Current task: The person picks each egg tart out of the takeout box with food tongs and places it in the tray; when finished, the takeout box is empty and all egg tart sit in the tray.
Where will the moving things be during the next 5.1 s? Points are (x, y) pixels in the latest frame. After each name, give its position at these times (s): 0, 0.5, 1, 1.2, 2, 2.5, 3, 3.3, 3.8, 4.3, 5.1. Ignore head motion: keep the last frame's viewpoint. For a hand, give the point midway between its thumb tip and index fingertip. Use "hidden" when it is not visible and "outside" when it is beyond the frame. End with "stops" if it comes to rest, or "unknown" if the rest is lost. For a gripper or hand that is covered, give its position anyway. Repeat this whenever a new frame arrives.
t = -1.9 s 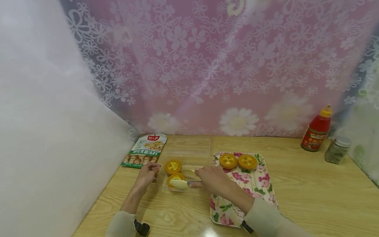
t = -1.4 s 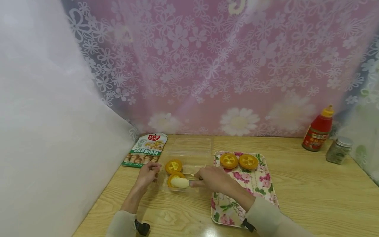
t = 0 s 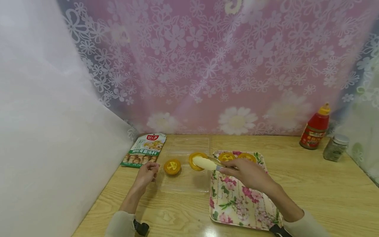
cream-tipped food tongs: (219, 167) (236, 164) (245, 172) (247, 175) (250, 181) (250, 180) (254, 177) (253, 172) (229, 175) (210, 177) (198, 174)
blueberry-topped egg tart: (198, 161) (214, 157) (224, 165) (226, 169) (229, 175) stops
right hand: (223, 168) (239, 165) (249, 174) (250, 177) (253, 183) (254, 183) (259, 179) (256, 173) (233, 174) (215, 176) (203, 174)

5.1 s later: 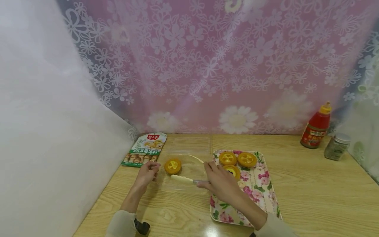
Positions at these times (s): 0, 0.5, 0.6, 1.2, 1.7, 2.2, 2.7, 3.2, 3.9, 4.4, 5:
cream-tipped food tongs: (199, 173) (195, 173) (195, 173) (188, 173) (188, 173) (191, 171) (202, 171) (217, 172) (246, 177) (266, 181) (278, 188)
yellow fruit-topped egg tart: (173, 166) (173, 166) (173, 166) (173, 166) (172, 166) (173, 164) (181, 161) (195, 161) (222, 161) (241, 163) (252, 172)
right hand: (204, 173) (199, 173) (199, 173) (191, 174) (192, 177) (194, 175) (204, 172) (220, 174) (249, 179) (271, 182) (282, 189)

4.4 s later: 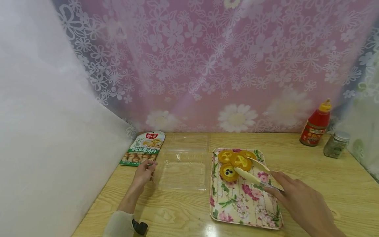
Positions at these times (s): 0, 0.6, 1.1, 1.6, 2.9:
cream-tipped food tongs: (266, 180) (278, 187) (277, 190) (276, 190) hidden
yellow fruit-topped egg tart: (240, 162) (251, 171) (251, 175) stops
right hand: (271, 181) (282, 188) (280, 191) (279, 193) unknown

